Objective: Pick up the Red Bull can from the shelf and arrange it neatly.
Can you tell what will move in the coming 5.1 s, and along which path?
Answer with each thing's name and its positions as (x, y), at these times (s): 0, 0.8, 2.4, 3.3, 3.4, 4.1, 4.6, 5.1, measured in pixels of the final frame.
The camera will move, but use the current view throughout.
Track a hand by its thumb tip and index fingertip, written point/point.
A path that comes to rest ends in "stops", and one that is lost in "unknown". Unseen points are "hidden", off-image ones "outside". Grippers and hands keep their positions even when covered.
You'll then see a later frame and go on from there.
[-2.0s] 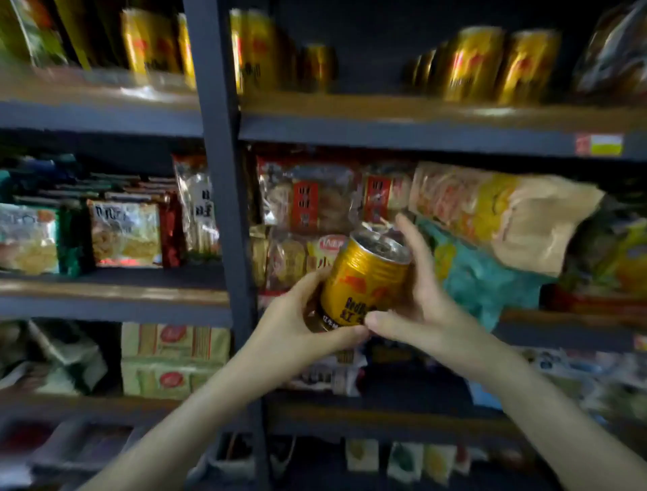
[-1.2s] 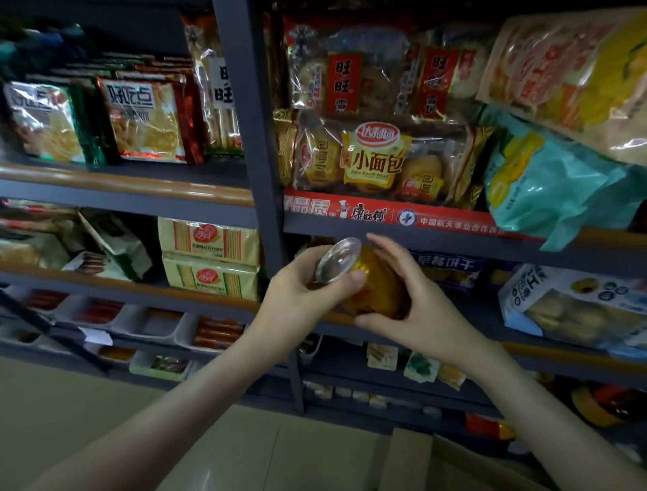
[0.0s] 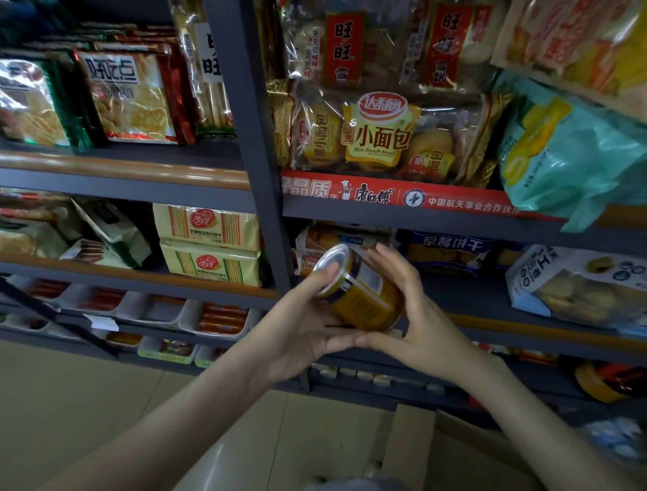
gold Red Bull can: (359, 289) (395, 85) outside outside stops
gold Red Bull can: outside outside outside outside outside hidden (370, 242) (313, 297)
left hand: (344, 269)/(366, 280) (359, 48)/(389, 94) unknown
right hand: (351, 339)/(370, 247) (416, 113)/outside outside unknown

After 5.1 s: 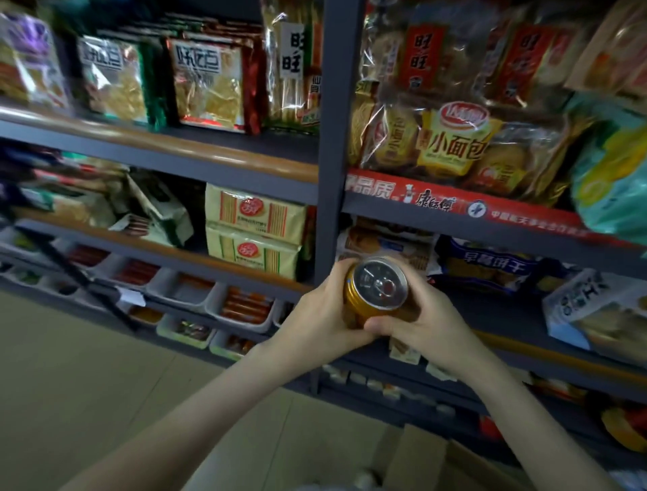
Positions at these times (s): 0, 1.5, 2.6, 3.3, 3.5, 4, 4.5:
gold Red Bull can: (376, 292) (349, 324) hidden outside outside outside outside
left hand: (389, 327)/(366, 267) (321, 286)/(325, 293) outside outside outside outside outside
right hand: (363, 326)/(371, 254) (341, 362)/(351, 298) unknown

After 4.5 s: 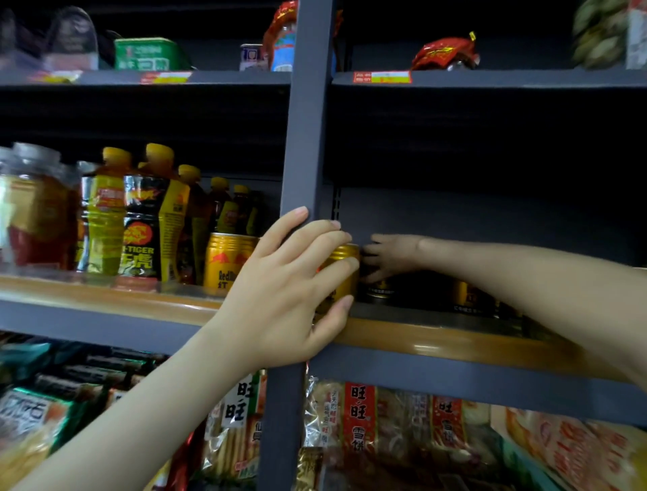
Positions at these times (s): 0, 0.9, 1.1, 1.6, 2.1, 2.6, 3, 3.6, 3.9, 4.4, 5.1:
gold Red Bull can: (379, 278) hidden outside outside outside outside outside hidden (631, 318) (491, 283) (514, 296)
left hand: (347, 287)/(345, 258) (518, 455)/(427, 324) outside outside outside outside outside (540, 435)/(472, 332) (427, 299)/(397, 240) (345, 294)/(336, 260) (340, 296)/(332, 262)
right hand: (398, 261)/(358, 273) (507, 354)/(438, 332) outside/(464, 456) outside outside outside outside (560, 374)/(497, 291) (514, 227)/(496, 229) (447, 253)/(456, 249) (474, 271)/(454, 230)

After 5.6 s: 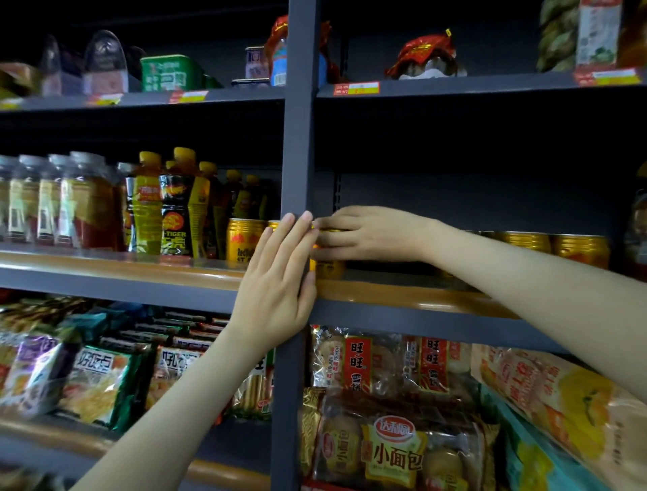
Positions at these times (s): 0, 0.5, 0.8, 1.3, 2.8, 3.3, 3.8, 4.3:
gold Red Bull can: (329, 253) (399, 218) (398, 350) outside outside (452, 445) (471, 227) (475, 247)
left hand: (310, 265)/(311, 221) (366, 257)/(337, 218) (427, 387)/(391, 310) outside outside (461, 472)/(440, 377) (482, 250)/(448, 204) (482, 255)/(452, 239)
right hand: (350, 241)/(312, 244) (423, 197)/(382, 191) (431, 315)/(400, 259) outside outside (445, 450)/(450, 369) (472, 230)/(466, 177) (455, 231)/(457, 219)

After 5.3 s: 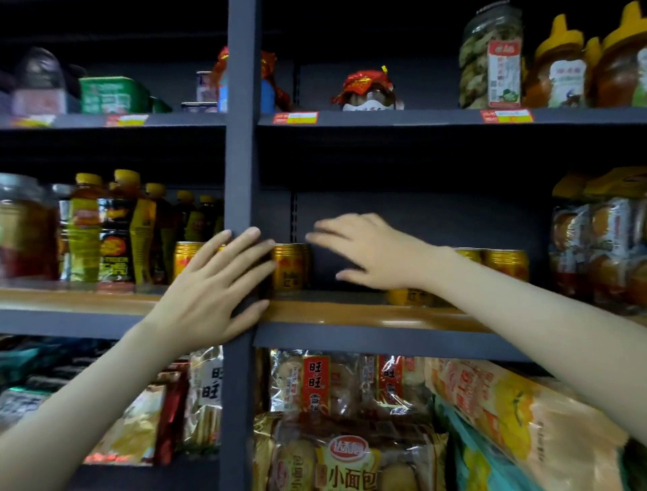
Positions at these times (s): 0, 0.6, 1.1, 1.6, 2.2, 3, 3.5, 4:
gold Red Bull can: (289, 267) (289, 267) (327, 241) outside hidden hidden hidden outside
left hand: (269, 292)/(273, 252) (269, 293)/(273, 257) (323, 282)/(293, 234) outside unknown
right hand: (337, 275)/(309, 236) (304, 259)/(295, 267) (350, 216)/(326, 225) outside unknown

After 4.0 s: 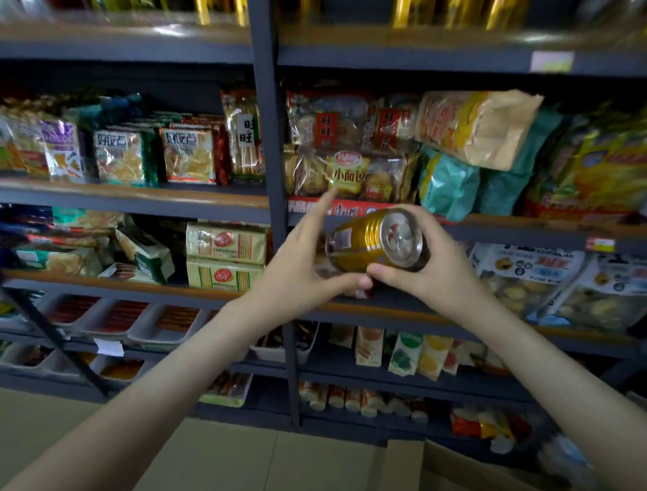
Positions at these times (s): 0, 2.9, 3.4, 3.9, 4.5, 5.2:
gold Red Bull can: (376, 243) (360, 14) (360, 14) (360, 14) (360, 14) hidden
gold Red Bull can: hidden hidden hidden outside (329, 201) (322, 253)

